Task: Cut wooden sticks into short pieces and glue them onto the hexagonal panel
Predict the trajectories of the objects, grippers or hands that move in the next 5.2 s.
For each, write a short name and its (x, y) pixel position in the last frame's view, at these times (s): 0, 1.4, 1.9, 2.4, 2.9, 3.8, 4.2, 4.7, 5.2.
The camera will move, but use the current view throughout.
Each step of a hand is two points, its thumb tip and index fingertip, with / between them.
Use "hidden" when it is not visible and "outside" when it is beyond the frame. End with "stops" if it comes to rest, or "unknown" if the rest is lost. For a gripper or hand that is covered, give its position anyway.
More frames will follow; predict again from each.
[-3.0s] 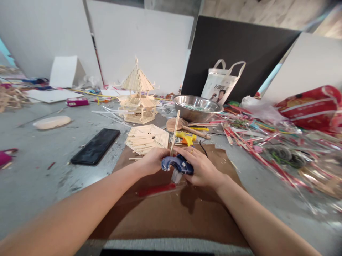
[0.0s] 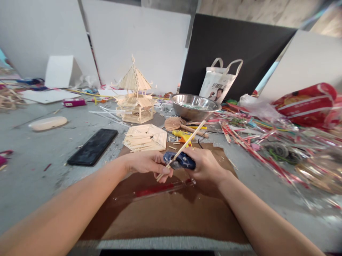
blue cutting pliers: (181, 161) (193, 143) (188, 148) (183, 150) (185, 151) (183, 153) (184, 158) stops
thin wooden stick: (182, 149) (190, 130) (186, 132) (186, 133) (189, 130) (175, 135) (175, 139) stops
left hand: (171, 172)/(170, 179) (163, 161)/(164, 161) (166, 155)/(171, 150) (174, 148)/(177, 151) (174, 147)/(175, 156) (168, 147)/(166, 156) (167, 150)/(166, 159) stops
right hand: (188, 166)/(180, 158) (193, 151)/(194, 149) (191, 157)/(192, 154) (188, 159)/(188, 151) (189, 160)/(187, 154) (183, 161)/(185, 167) (180, 165)/(186, 170) stops

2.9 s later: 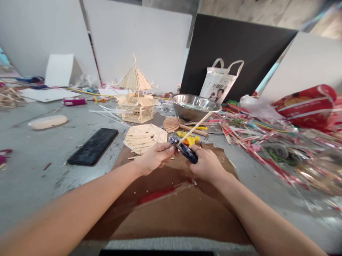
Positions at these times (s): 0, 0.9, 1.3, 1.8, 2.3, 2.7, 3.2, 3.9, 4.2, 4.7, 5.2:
blue cutting pliers: (186, 151) (184, 154) (185, 158) (186, 159) (186, 158) (189, 157) (185, 146) (186, 149) (196, 137) (223, 130) (224, 130)
thin wooden stick: (191, 131) (176, 135) (176, 139) (178, 140) (177, 140) (179, 136) (188, 125) (196, 130) (187, 127) (188, 136) (188, 143)
red and clear plastic sleeve: (157, 195) (157, 195) (157, 195) (157, 195) (157, 195) (157, 195) (157, 195) (165, 215) (168, 218) stops
left hand: (175, 147)/(176, 156) (169, 147)/(167, 156) (169, 150)/(167, 159) (170, 150)/(168, 159) (169, 151)/(168, 159) (171, 148)/(169, 155) (174, 141)/(175, 149) (176, 145)/(177, 154) (171, 142)/(170, 151) (171, 146)/(173, 149) (173, 149)/(174, 152)
right hand: (190, 160)/(188, 155) (184, 161)/(186, 167) (182, 166)/(187, 170) (182, 165)/(187, 171) (183, 166)/(187, 171) (183, 163)/(189, 170) (186, 155)/(184, 147) (188, 161)/(180, 141) (190, 146)/(193, 138) (210, 130)/(210, 127) (206, 132)/(209, 131)

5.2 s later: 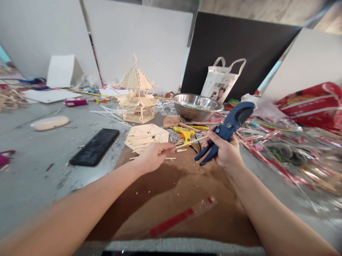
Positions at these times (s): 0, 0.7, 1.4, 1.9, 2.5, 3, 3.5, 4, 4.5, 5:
blue cutting pliers: (227, 130) (225, 131) (224, 132) (202, 140) (195, 143) (199, 141) (190, 143) (186, 147) (181, 150) (181, 150)
thin wooden stick: (190, 143) (189, 141) (184, 142) (174, 159) (176, 161) (170, 153) (171, 152) (170, 145) (175, 145) (176, 145)
left hand: (175, 150)/(177, 153) (174, 149)/(176, 150) (160, 135)/(162, 137) (178, 154)/(177, 158) (183, 162)/(181, 165) (176, 156)/(173, 156) (175, 156)/(175, 159) (170, 152)/(168, 156) (172, 152)/(174, 153) (169, 154)/(171, 151)
right hand: (209, 132)/(212, 131) (207, 133)/(210, 131) (203, 136)/(206, 134) (189, 145)/(191, 142) (184, 154)/(186, 150) (189, 147)/(190, 142) (189, 152)/(188, 139) (191, 156)/(186, 143) (188, 159)/(184, 145) (189, 160)/(185, 144)

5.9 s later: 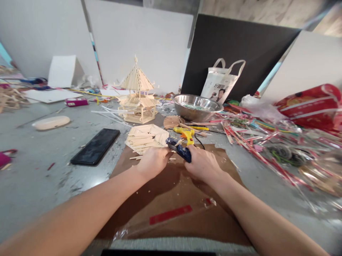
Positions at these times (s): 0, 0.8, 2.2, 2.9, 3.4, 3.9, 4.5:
blue cutting pliers: (182, 151) (181, 148) (181, 148) (185, 149) (187, 150) (186, 152) (186, 161)
thin wooden stick: (176, 144) (174, 143) (175, 143) (177, 145) (175, 144) (168, 139) (175, 144)
left hand: (172, 153)/(172, 154) (171, 150)/(168, 155) (171, 151)/(168, 154) (171, 151)/(172, 153) (169, 150)/(172, 150) (171, 143)/(170, 143) (173, 147)/(169, 155)
right hand: (189, 160)/(188, 154) (186, 156)/(186, 154) (187, 157)/(187, 153) (189, 158)/(183, 144) (190, 159)/(182, 144) (184, 159)/(188, 149) (183, 151)/(183, 139)

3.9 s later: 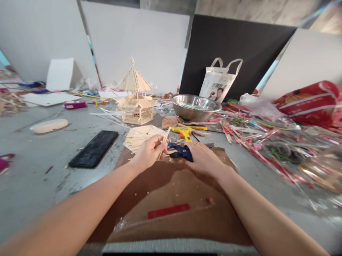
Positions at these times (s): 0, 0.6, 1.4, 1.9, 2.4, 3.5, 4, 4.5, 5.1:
blue cutting pliers: (183, 152) (181, 162) (181, 162) (181, 162) (181, 162) (180, 159) (183, 158) stops
thin wooden stick: (165, 140) (172, 145) (173, 152) (172, 153) (170, 156) (152, 153) hidden hidden hidden
left hand: (168, 144)/(167, 144) (170, 148)/(166, 155) (174, 154)/(166, 160) (172, 155)/(164, 159) (176, 160)/(162, 164) (154, 142)/(153, 143) (153, 150)/(149, 152) (147, 144)/(149, 146) (153, 157)/(151, 158)
right hand: (182, 160)/(185, 149) (181, 152)/(180, 139) (179, 154)/(179, 155) (177, 155)/(178, 158) (178, 158)/(176, 163) (179, 162)/(173, 162) (187, 161)/(184, 163) (186, 159)/(183, 160) (179, 158)/(178, 159)

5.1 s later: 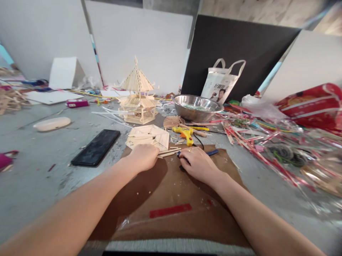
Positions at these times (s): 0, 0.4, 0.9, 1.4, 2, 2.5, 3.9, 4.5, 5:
thin wooden stick: (167, 154) (167, 154) (168, 153) (169, 151) (193, 143) (190, 145) (184, 143) (187, 145) (188, 144)
left hand: (156, 156)/(154, 158) (147, 144)/(146, 147) (156, 153)/(153, 154) (155, 160)/(154, 159) (182, 157)/(180, 165) (183, 163)/(174, 170) (178, 167)/(177, 171) (181, 167)/(175, 174) (179, 163)/(179, 167)
right hand: (182, 159)/(181, 159) (182, 159)/(181, 158) (182, 159)/(181, 159) (182, 158)/(180, 159) (182, 152)/(176, 149) (183, 155)/(177, 152) (176, 161)/(174, 161) (177, 162)/(177, 162) (178, 160)/(177, 161)

